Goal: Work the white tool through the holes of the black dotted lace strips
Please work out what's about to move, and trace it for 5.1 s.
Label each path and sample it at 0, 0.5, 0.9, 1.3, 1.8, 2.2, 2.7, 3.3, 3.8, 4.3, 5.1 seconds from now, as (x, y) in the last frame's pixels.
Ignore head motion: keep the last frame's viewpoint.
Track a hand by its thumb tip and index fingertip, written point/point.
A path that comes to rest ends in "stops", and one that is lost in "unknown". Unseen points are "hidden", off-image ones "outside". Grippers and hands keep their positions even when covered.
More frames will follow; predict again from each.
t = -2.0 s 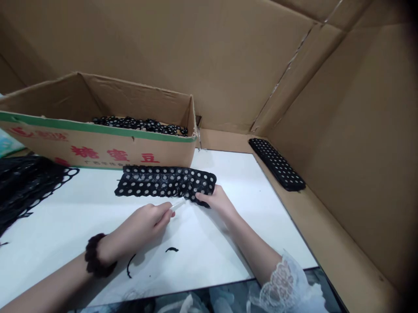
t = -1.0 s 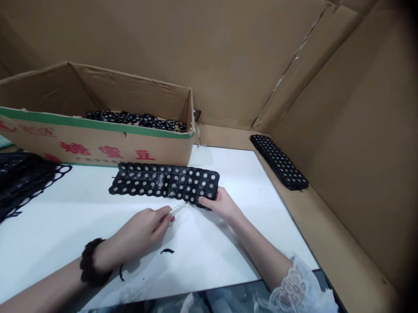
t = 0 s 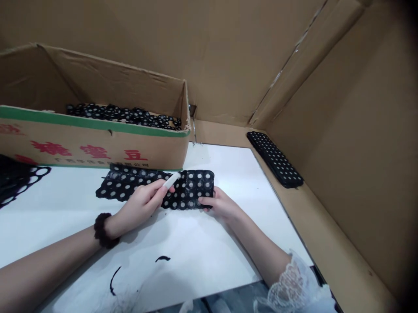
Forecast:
white pen-shaped tool: (169, 183) (177, 194) (180, 194) (183, 196) (184, 196) (185, 197) (184, 202) (184, 199) (186, 202) (186, 203) (184, 196)
left hand: (167, 188)/(172, 193) (174, 199)/(176, 206) (177, 199)/(174, 206) (180, 201)/(176, 209) (180, 203)/(175, 210) (182, 204)/(177, 211) (181, 207)/(178, 214) (177, 204)/(177, 208) (183, 207)/(180, 217) (185, 206)/(185, 217) (181, 198)/(182, 211)
right hand: (198, 201)/(201, 195) (201, 189)/(203, 197) (202, 188)/(201, 192) (203, 186)/(204, 191) (203, 188)/(205, 194) (201, 194)/(197, 192) (196, 206)/(192, 197) (196, 205)/(192, 201) (195, 204)/(192, 199) (192, 207)/(190, 211) (212, 184)/(207, 185)

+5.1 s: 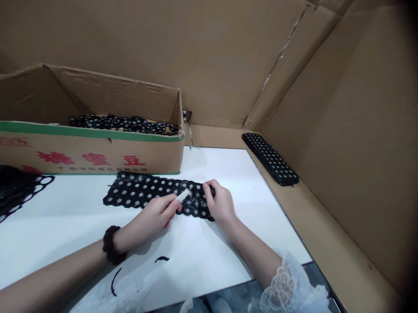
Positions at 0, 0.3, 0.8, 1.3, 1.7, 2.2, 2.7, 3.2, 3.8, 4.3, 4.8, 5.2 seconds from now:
black dotted lace strip: (160, 190) (160, 187) (167, 196) (156, 205) (124, 208) (123, 199) (124, 199) (124, 197) (123, 200) stops
white pen-shaped tool: (181, 197) (181, 191) (213, 200) (209, 203) (184, 204) (195, 202) (190, 203) (189, 200) (181, 209) (193, 195) (186, 200) (190, 196)
left hand: (178, 199)/(180, 212) (181, 196)/(183, 205) (138, 186)/(149, 175) (127, 193)/(135, 188) (102, 188)/(115, 182) (155, 198)/(162, 196) (158, 200)/(159, 198) (160, 198)/(160, 199) (162, 201)/(152, 209) (159, 201)/(154, 206) stops
right hand: (208, 184)/(203, 187) (197, 203)/(184, 192) (207, 189)/(206, 185) (204, 195)/(202, 191) (173, 199)/(174, 192) (181, 199)/(180, 199) (178, 204)/(180, 202) (178, 199)/(181, 198) (170, 201)/(173, 200) (179, 194)/(183, 196) (174, 197)/(176, 198) (178, 193)/(182, 196)

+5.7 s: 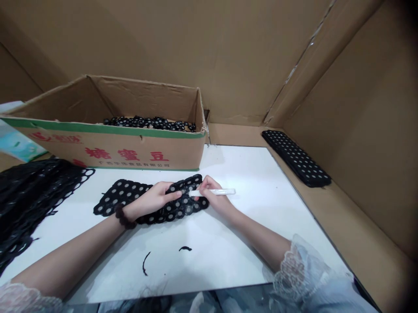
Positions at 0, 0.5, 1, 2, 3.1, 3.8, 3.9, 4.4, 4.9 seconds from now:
black dotted lace strip: (150, 194) (149, 195) (150, 199) (143, 197) (144, 196) (146, 197) (146, 197) (146, 198) (143, 200)
white pen-shaped tool: (213, 192) (209, 196) (213, 192) (205, 198) (209, 198) (210, 195) (210, 195) (212, 191) (210, 199)
left hand: (184, 193)/(179, 199) (184, 194)/(176, 200) (159, 190)/(149, 182) (181, 198)/(176, 203) (180, 194)/(178, 199) (180, 192)/(178, 198) (181, 193)/(178, 198) (179, 193)/(174, 199) (180, 206)/(171, 207)
right hand: (200, 188)/(204, 191) (196, 190)/(199, 193) (199, 191)/(204, 192) (192, 194)/(197, 197) (195, 194)/(200, 196) (196, 188)/(202, 192) (196, 188)/(202, 193) (196, 188)/(203, 192) (196, 193)/(202, 196)

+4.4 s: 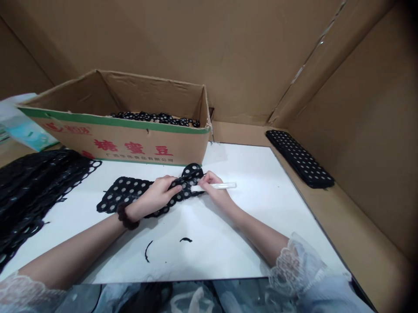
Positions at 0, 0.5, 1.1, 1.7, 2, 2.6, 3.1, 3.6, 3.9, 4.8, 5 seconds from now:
black dotted lace strip: (151, 190) (148, 190) (148, 192) (148, 193) (148, 193) (148, 192) (148, 190) (150, 191) (149, 191) (150, 193) (155, 201)
white pen-shaped tool: (214, 186) (212, 194) (208, 195) (214, 190) (213, 192) (211, 191) (212, 192) (212, 194) (214, 191) (214, 194) (220, 190)
left hand: (182, 186)/(177, 192) (183, 198)/(174, 200) (185, 193)/(181, 197) (183, 200)/(179, 205) (182, 199)/(178, 206) (183, 196)/(179, 205) (185, 193)/(180, 203) (186, 194)/(179, 202) (185, 195)/(180, 203) (181, 189)/(180, 186) (166, 185)/(163, 181)
right hand: (199, 183)/(205, 187) (198, 187)/(205, 190) (195, 190)/(198, 193) (199, 189)/(206, 189) (198, 188)/(206, 190) (198, 186)/(204, 188) (197, 186)/(203, 189) (198, 187)/(203, 190) (199, 188)/(206, 190) (200, 188)/(205, 191) (205, 185)/(210, 188)

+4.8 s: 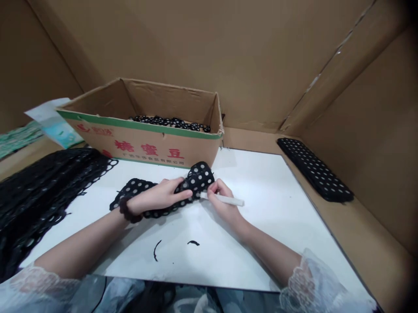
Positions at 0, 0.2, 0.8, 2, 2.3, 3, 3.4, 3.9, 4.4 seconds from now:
black dotted lace strip: (162, 193) (166, 202) (154, 192) (146, 182) stops
white pen-shaped tool: (223, 199) (229, 195) (228, 200) (219, 197) (202, 186) (209, 188) (207, 193) (209, 185) (209, 193)
left hand: (191, 192)/(189, 189) (176, 187)/(173, 183) (153, 178)/(159, 173) (181, 182)/(181, 178) (182, 181)/(183, 181) (183, 179)/(185, 183) (180, 177)/(182, 183) (180, 180)/(182, 184) (184, 183)/(182, 190)
right hand: (210, 192)/(214, 195) (215, 189)/(219, 192) (211, 191)/(215, 196) (210, 191)/(204, 185) (192, 181)/(191, 176) (200, 184)/(198, 174) (194, 185)/(194, 181) (201, 174)/(197, 180) (198, 183)/(196, 185)

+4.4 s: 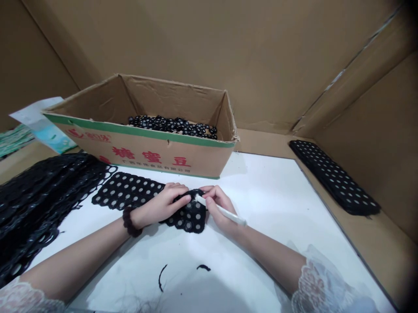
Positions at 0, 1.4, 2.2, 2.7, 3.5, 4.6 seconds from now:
white pen-shaped tool: (221, 210) (216, 207) (216, 204) (216, 203) (211, 212) (217, 205)
left hand: (191, 197)/(188, 204) (191, 192)/(185, 202) (188, 189)/(184, 198) (190, 190)/(184, 201) (188, 190)/(180, 202) (188, 196)/(188, 195)
right hand: (208, 198)/(205, 200) (206, 193)/(204, 199) (207, 190)/(205, 197) (209, 188)/(204, 196) (200, 196)/(198, 196) (205, 193)/(204, 199)

